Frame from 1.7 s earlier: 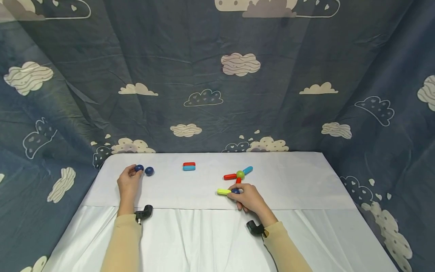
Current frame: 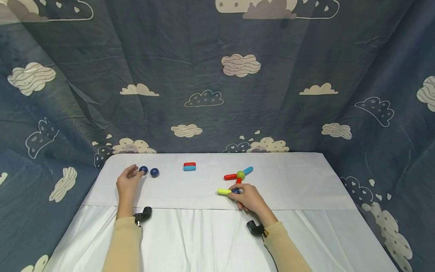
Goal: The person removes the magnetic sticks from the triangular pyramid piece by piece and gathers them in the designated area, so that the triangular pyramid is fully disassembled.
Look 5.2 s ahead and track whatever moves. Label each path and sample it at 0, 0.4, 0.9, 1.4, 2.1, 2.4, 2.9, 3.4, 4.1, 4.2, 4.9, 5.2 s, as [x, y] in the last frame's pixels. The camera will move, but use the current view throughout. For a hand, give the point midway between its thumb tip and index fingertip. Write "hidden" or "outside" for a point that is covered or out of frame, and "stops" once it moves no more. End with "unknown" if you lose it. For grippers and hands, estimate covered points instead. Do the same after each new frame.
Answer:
yellow-green magnetic stick: [224, 192] [224, 192] [225, 192] [224, 192] [221, 194] [220, 194] [220, 195] [217, 190] [197, 177] [194, 176] [190, 173] [190, 173]
red magnetic stick: [230, 177] [230, 177] [230, 176] [230, 177] [226, 178] [226, 178] [235, 179] [237, 177] [241, 179] stops
light blue magnetic stick: [248, 170] [248, 170] [249, 170] [248, 170] [243, 171] [243, 171] [256, 180] [258, 181] [261, 188] stops
lime green magnetic ball: [241, 175] [241, 175] [241, 175] [240, 175] [236, 176] [236, 176] [246, 180] [248, 180] stops
left hand: [146, 168] [149, 160] [190, 164] [220, 182] [225, 192] [226, 192] [226, 193] [221, 188] [200, 176] [198, 174] [192, 171] [192, 171]

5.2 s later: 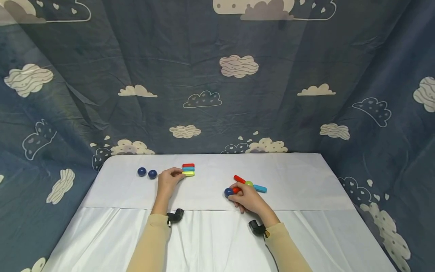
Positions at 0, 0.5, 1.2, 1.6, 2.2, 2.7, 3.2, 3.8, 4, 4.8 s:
dark blue magnetic ball: [228, 193] [229, 193] [225, 194] [220, 193] [215, 195] [216, 196] [212, 189] [166, 168] [147, 170] [139, 178]
red magnetic stick: [240, 180] [240, 179] [237, 181] [234, 183] stops
light blue magnetic stick: [260, 189] [261, 188] [260, 193] [256, 198] [252, 197] stops
red magnetic stick: [237, 190] [238, 190] [235, 191] [231, 192] [225, 194] stops
left hand: [191, 172] [190, 171] [213, 181] [224, 190] [224, 193] [224, 193] [219, 186] [173, 167] [154, 168] [146, 177]

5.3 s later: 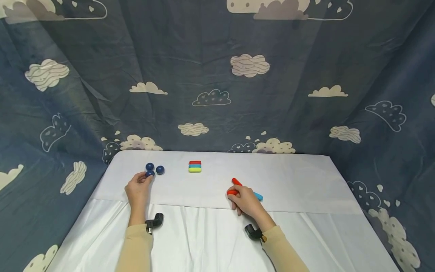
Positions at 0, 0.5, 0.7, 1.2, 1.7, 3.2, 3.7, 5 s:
red magnetic stick: [237, 182] [236, 182] [236, 182] [236, 182] [237, 182] [218, 190] stops
light blue magnetic stick: [258, 196] [258, 196] [259, 196] [258, 196] [258, 197] [240, 187] [237, 184] [235, 183]
red magnetic stick: [233, 192] [232, 192] [233, 192] [232, 191] [232, 192] [224, 202] [227, 200] [232, 206]
left hand: [156, 173] [156, 172] [156, 172] [154, 172] [153, 166] [222, 187] stops
right hand: [233, 193] [233, 193] [233, 193] [233, 193] [233, 193] [227, 206] [227, 200] [234, 191]

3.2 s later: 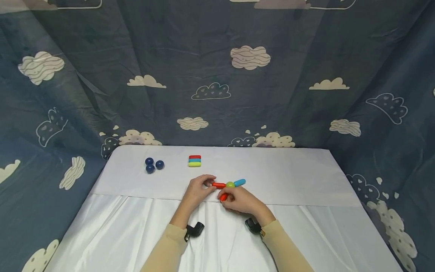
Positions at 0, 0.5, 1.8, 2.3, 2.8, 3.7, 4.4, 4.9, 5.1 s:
red magnetic stick: [218, 185] [219, 186] [220, 187] [219, 188] [218, 183] [198, 171] stops
red magnetic stick: [224, 196] [227, 194] [232, 200] stops
left hand: [222, 182] [223, 186] [223, 185] [224, 185] [222, 181] [201, 170] [197, 169] stops
right hand: [227, 200] [227, 195] [234, 186] stops

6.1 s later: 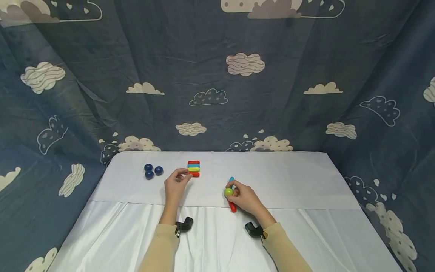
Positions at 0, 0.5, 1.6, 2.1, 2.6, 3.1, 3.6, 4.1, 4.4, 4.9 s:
light blue magnetic stick: [232, 181] [221, 183] [214, 192] [215, 193] [210, 186] [193, 178] stops
red magnetic stick: [232, 206] [232, 207] [233, 195] stops
left hand: [197, 172] [217, 183] [221, 191] [221, 192] [216, 186] [199, 178] [197, 176] [196, 177] [197, 176] [224, 189]

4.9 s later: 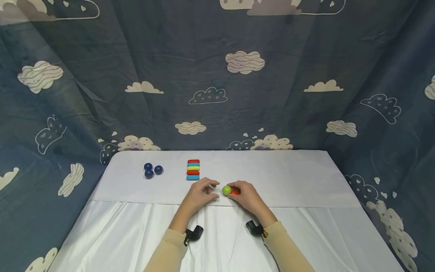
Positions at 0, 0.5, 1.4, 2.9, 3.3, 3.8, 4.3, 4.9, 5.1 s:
lime green magnetic ball: [226, 190] [222, 192] [217, 188] [162, 172] [159, 174] stops
red magnetic stick: [235, 192] [232, 193] [229, 188] [230, 185] [230, 186] [230, 185] [230, 185] [228, 186] [227, 187]
left hand: [224, 188] [229, 192] [224, 187] [168, 171] [165, 174] [163, 175] [164, 172] [211, 177] [219, 183]

